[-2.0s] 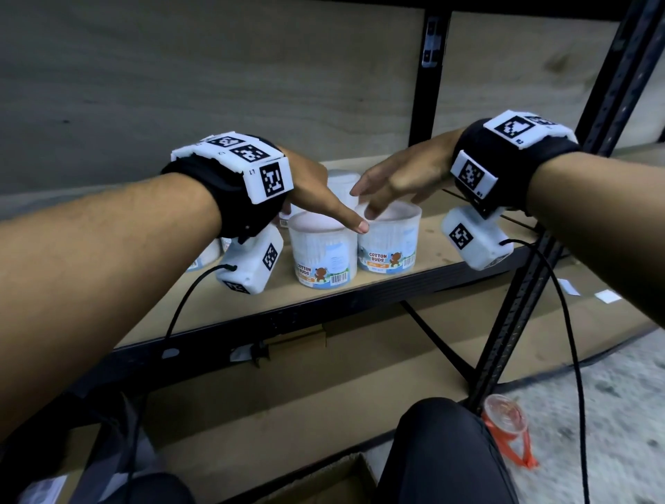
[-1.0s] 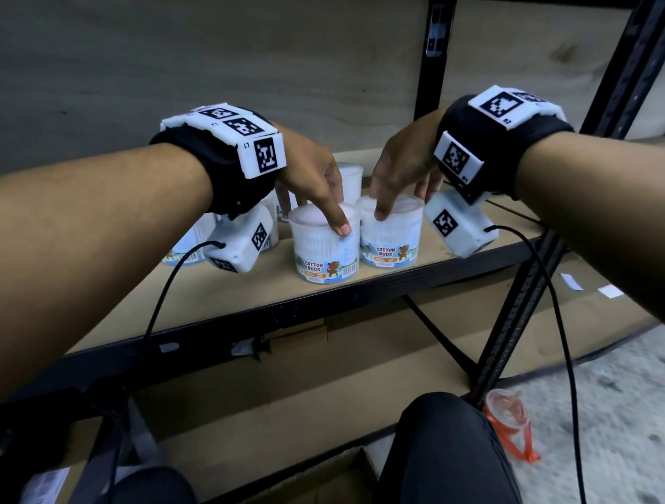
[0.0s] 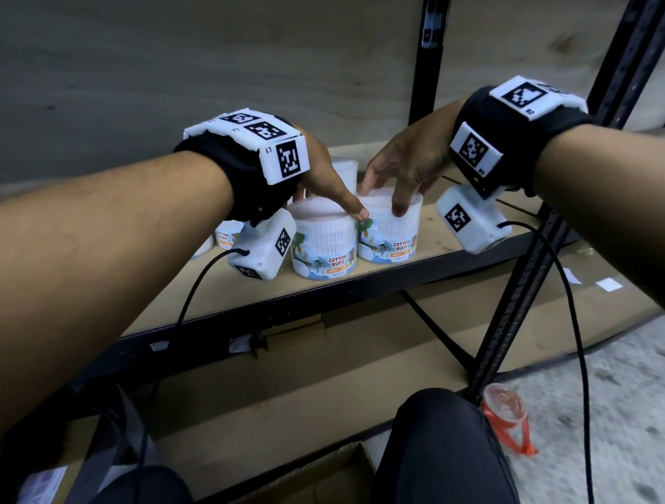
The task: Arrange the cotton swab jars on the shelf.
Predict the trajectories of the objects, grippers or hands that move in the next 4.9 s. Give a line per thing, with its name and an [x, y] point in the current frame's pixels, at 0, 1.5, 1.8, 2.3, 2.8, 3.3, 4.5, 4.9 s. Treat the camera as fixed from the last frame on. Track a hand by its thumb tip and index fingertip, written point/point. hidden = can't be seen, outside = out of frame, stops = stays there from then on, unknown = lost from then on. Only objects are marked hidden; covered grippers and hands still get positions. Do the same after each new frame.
cotton swab jar: [323, 240] [313, 255] stops
cotton swab jar: [389, 227] [314, 252] stops
cotton swab jar: hidden [183, 230] [187, 230] [189, 231] [187, 237] [189, 254] [176, 264] [176, 264]
cotton swab jar: hidden [237, 218] [241, 218] [241, 220] [242, 224] [251, 240] [255, 252] [254, 253]
left hand: [366, 214]/[312, 197] [196, 214]/[193, 181] [198, 222]/[202, 186] [198, 221]/[203, 189] [199, 228]/[203, 195] [200, 243]/[203, 209] [169, 261]/[201, 207] [156, 260]/[195, 224]
right hand: [398, 214]/[365, 198] [202, 194]/[203, 165] [209, 199]/[208, 177] [211, 195]/[211, 180] [216, 206]/[209, 189] [218, 222]/[213, 207] [207, 227]/[245, 200] [207, 242]/[245, 211]

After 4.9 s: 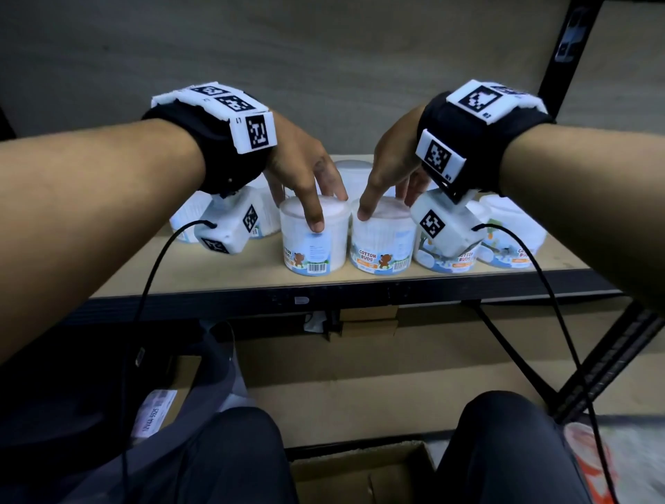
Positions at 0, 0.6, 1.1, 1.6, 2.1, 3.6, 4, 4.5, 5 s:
cotton swab jar: [382, 237] [383, 238] [386, 238] [386, 239] [386, 239] [361, 248] stops
left hand: [322, 228]/[345, 204] [343, 232]/[330, 213] [361, 220]/[321, 203] [362, 221]/[321, 201] [331, 232]/[336, 208] [210, 198]/[214, 145] [208, 198]/[210, 160] [204, 200]/[209, 178] [199, 199]/[209, 180]
right hand: [358, 220]/[381, 200] [371, 229]/[369, 209] [385, 224]/[359, 198] [383, 223]/[359, 196] [377, 223]/[360, 201] [217, 188]/[231, 144] [229, 187]/[235, 161] [240, 196]/[232, 173] [236, 204]/[228, 181]

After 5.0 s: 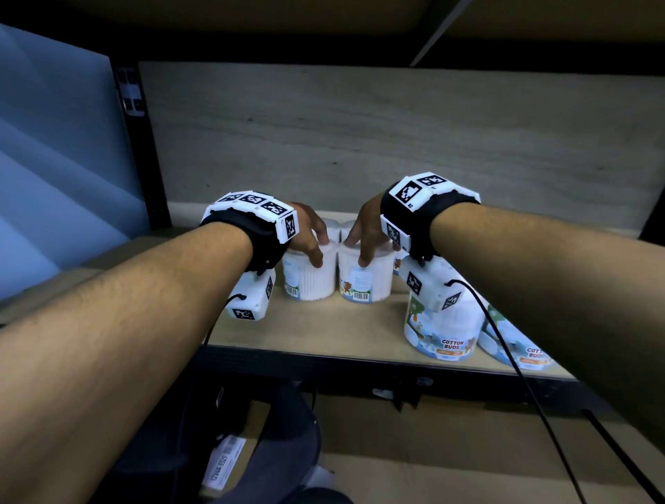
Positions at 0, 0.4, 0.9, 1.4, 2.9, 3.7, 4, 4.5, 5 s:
cotton swab jar: [310, 270] [307, 280] [301, 294] [299, 305] stops
cotton swab jar: [366, 272] [367, 279] [368, 293] [371, 307] stops
left hand: [322, 257]/[328, 239] [321, 265]/[327, 246] [316, 288]/[323, 266] [310, 300]/[317, 276] [327, 297]/[315, 273] [303, 292]/[333, 270] [311, 299]/[326, 272] [339, 296]/[309, 276] [342, 287]/[302, 272]
right hand: [358, 267]/[345, 242] [363, 267]/[350, 245] [363, 284]/[346, 256] [369, 305]/[347, 271] [371, 299]/[348, 272] [346, 297]/[359, 268] [355, 304]/[360, 274] [373, 301]/[351, 275] [373, 299]/[351, 273]

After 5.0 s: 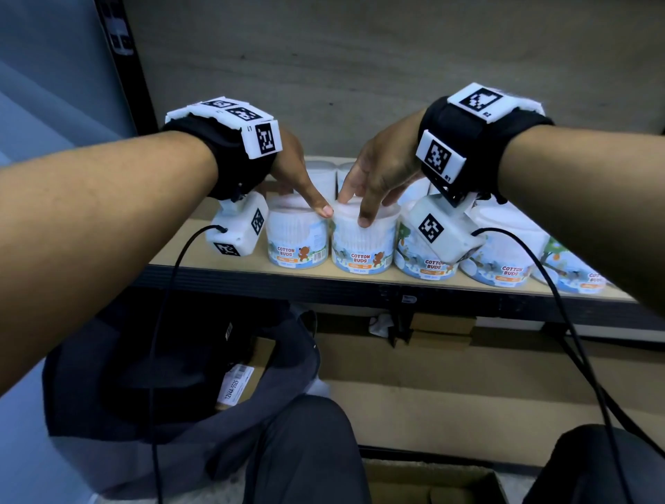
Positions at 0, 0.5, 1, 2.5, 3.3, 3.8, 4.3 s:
cotton swab jar: hidden hidden [579, 186] [562, 199] hidden hidden [539, 214]
left hand: [334, 214]/[298, 205] [330, 209]/[298, 199] [387, 161]/[363, 156] [522, 189]/[528, 163] [532, 193]/[526, 173] unknown
right hand: [362, 225]/[343, 205] [357, 223]/[341, 203] [417, 167]/[406, 156] [540, 190]/[550, 180] unknown

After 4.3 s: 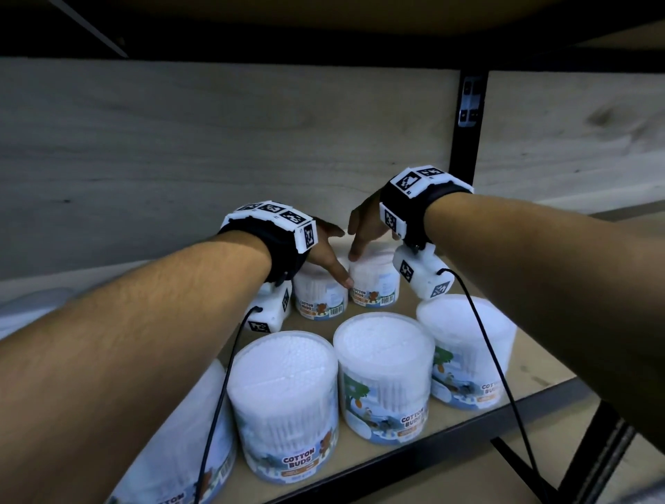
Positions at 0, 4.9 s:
cotton swab jar: [320, 289] [337, 302]
cotton swab jar: [374, 277] [408, 294]
left hand: [352, 281]/[339, 229] [377, 300]/[344, 288]
right hand: [354, 250]/[360, 236] [383, 280]/[376, 260]

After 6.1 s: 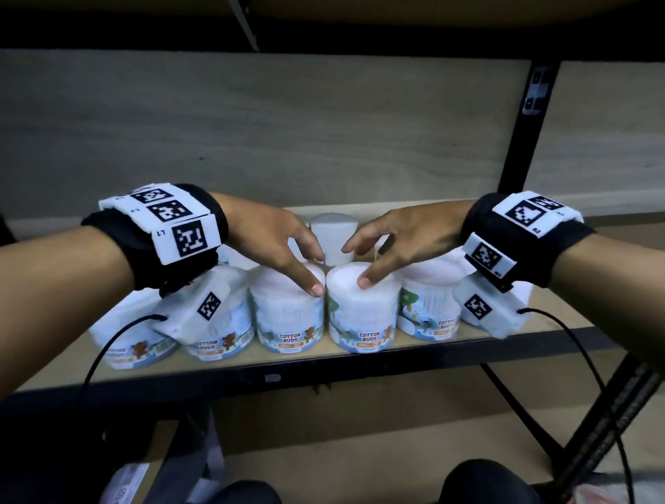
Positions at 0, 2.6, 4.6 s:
left hand: [330, 288]/[332, 263] [292, 239]/[303, 221] [306, 231]/[305, 216]
right hand: [354, 279]/[341, 251] [327, 231]/[331, 215] [330, 229]/[325, 215]

